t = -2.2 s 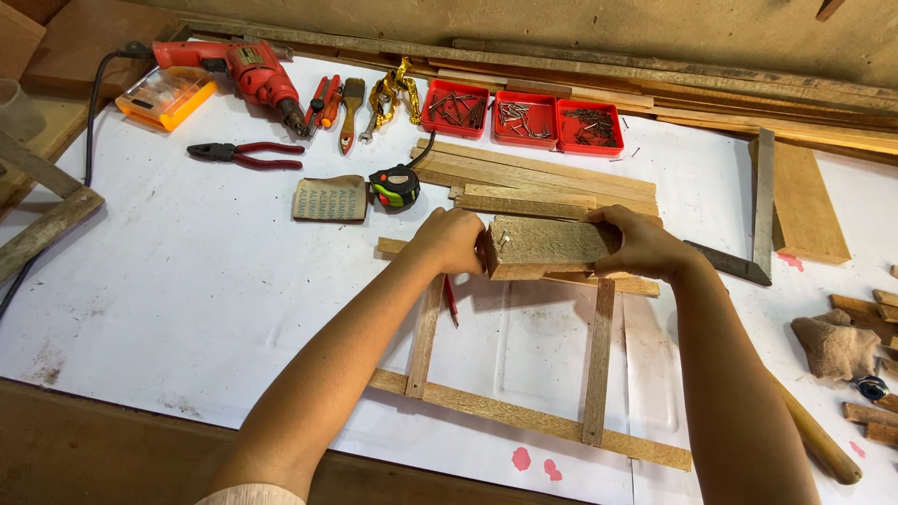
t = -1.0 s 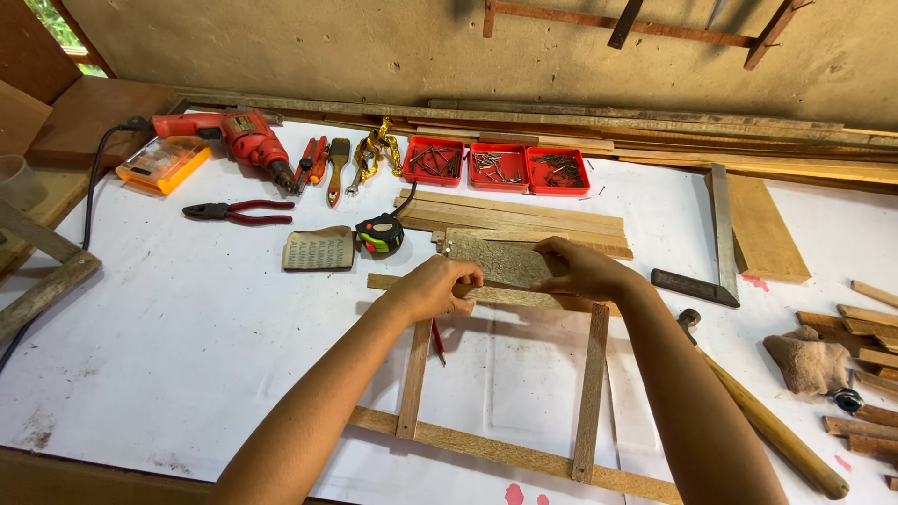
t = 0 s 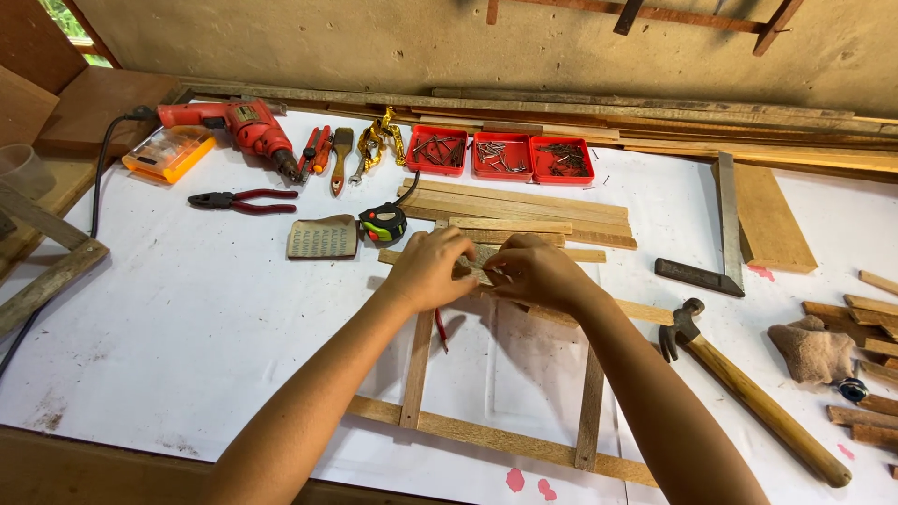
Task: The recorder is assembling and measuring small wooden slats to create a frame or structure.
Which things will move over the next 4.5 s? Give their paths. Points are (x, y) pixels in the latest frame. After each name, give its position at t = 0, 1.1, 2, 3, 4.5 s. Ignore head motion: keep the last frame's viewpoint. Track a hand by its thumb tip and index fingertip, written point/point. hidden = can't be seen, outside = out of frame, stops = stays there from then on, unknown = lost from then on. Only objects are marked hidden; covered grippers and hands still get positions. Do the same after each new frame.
thick wooden block: (514, 288) (514, 288) (505, 280) (467, 270) (475, 274)
long wooden slat: (530, 286) (573, 270) (556, 268) (542, 267) (574, 278)
partly built wooden slat frame: (497, 439) (538, 419) stops
left hand: (473, 289)/(470, 260) (499, 275)/(468, 298) (488, 276)/(459, 307) (409, 271)/(411, 252) (467, 272)/(484, 249)
right hand: (493, 291)/(490, 272) (541, 280)/(536, 257) (522, 303)/(511, 248) (490, 273)/(483, 257) (504, 272)/(498, 254)

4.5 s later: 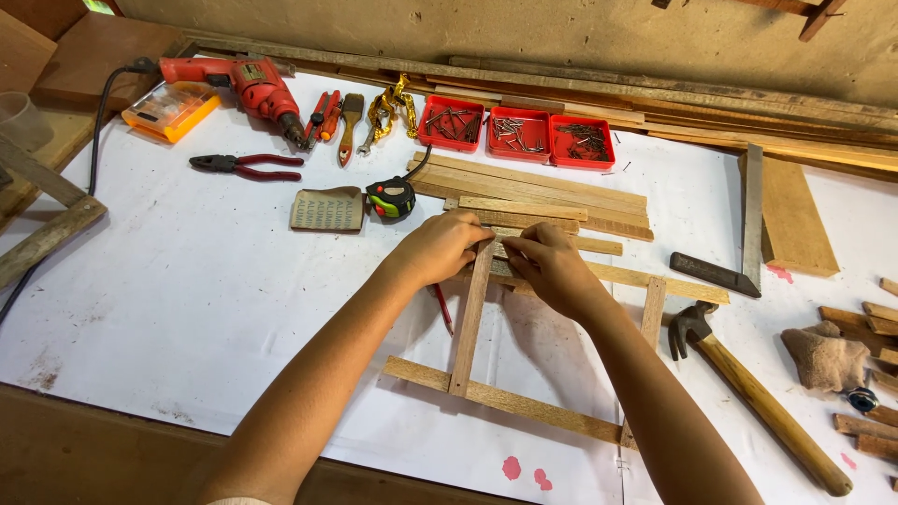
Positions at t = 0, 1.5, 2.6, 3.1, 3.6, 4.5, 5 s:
partly built wooden slat frame: (542, 412) (562, 402) (577, 422) (578, 419) (577, 421) (563, 424) (560, 424)
left hand: (472, 259)/(491, 236) (507, 276)/(500, 249) (441, 244)/(472, 226) (426, 243)/(446, 226) (444, 247)/(452, 230) (496, 276)/(496, 246) (497, 273)/(501, 243)
right hand: (510, 261)/(505, 242) (646, 286)/(643, 279) (500, 267)/(505, 242) (501, 266)/(506, 240) (506, 270)/(497, 245) (515, 277)/(519, 260) (496, 287)/(503, 298)

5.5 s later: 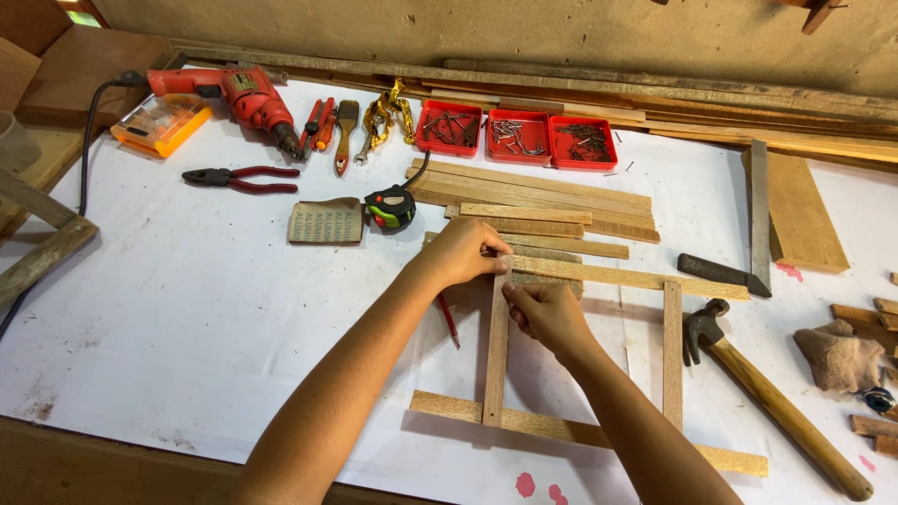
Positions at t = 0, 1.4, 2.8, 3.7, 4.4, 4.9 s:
partly built wooden slat frame: (581, 433) (581, 424) (559, 379) stops
small metal nail: hidden hidden hidden hidden (576, 150) (562, 192)
left hand: (507, 270)/(510, 251) (507, 259)/(513, 250) (552, 153)/(550, 155) (547, 160)/(544, 148) (573, 158)/(566, 163) (564, 205)/(556, 202)
right hand: (504, 284)/(514, 318) (511, 284)/(515, 315) (583, 154)/(580, 151) (567, 162)/(562, 157) (589, 150)/(581, 148) (574, 191)/(566, 190)

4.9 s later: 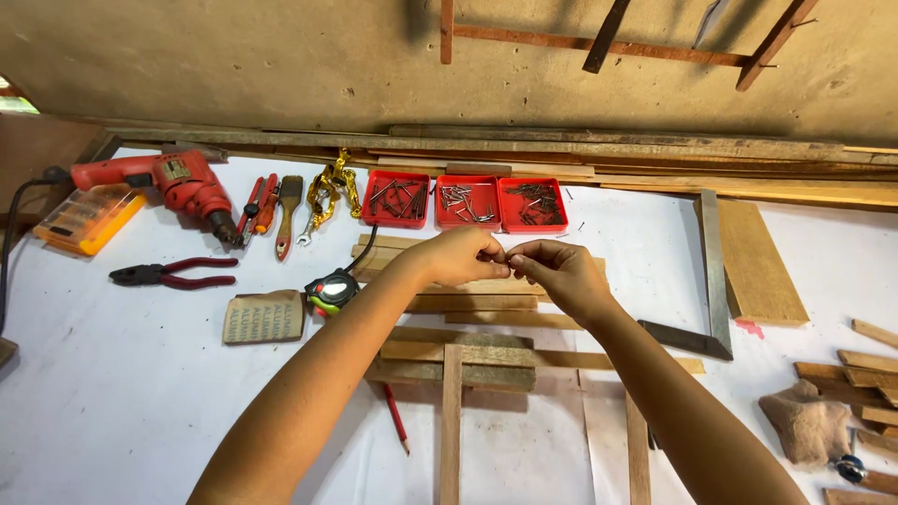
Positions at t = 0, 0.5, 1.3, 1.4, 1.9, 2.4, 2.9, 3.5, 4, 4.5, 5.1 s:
long wooden slat: (542, 358) (556, 351) (551, 351) (550, 354) (554, 351) stops
partly built wooden slat frame: (544, 456) (559, 488) (557, 492) (558, 491) (566, 490) (568, 488) (564, 486) (567, 477) (568, 476) (573, 480) (580, 474)
small metal nail: (507, 261) (473, 324) (459, 337) (456, 339) (463, 334) stops
left hand: (508, 277)/(502, 270) (462, 326)/(461, 313) (453, 338)/(455, 325) (455, 338)/(455, 322) (463, 338)/(463, 325) (462, 336)/(464, 325) (461, 330)/(463, 322) (455, 329)/(458, 323) (456, 330)/(455, 317) (454, 330)/(457, 316) (444, 349)/(457, 324)
right hand: (517, 261)/(511, 258) (486, 317)/(482, 312) (478, 342)/(468, 332) (465, 361)/(460, 344) (464, 377)/(477, 380) (440, 379)/(489, 391) (439, 376)/(479, 388) (487, 328)/(483, 315) (464, 333)/(462, 324) (462, 342)/(464, 332) (463, 331)/(467, 326)

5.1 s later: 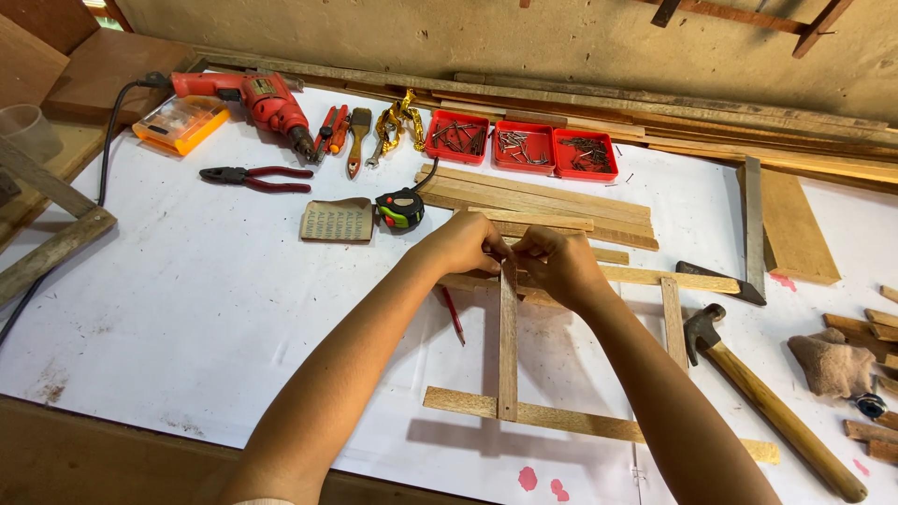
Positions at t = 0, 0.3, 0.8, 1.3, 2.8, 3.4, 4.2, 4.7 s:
left hand: (494, 274)/(508, 253) (494, 271)/(506, 253) (496, 265)/(500, 251) (507, 265)/(505, 251) (499, 262)/(499, 249) (497, 267)/(492, 249) (498, 262)/(496, 250) (567, 256)/(564, 250)
right hand: (516, 256)/(520, 251) (514, 257)/(517, 252) (514, 257)/(522, 249) (515, 261)/(515, 252) (511, 255)/(513, 243) (506, 258)/(504, 254) (508, 260)/(512, 238) (576, 269)/(590, 247)

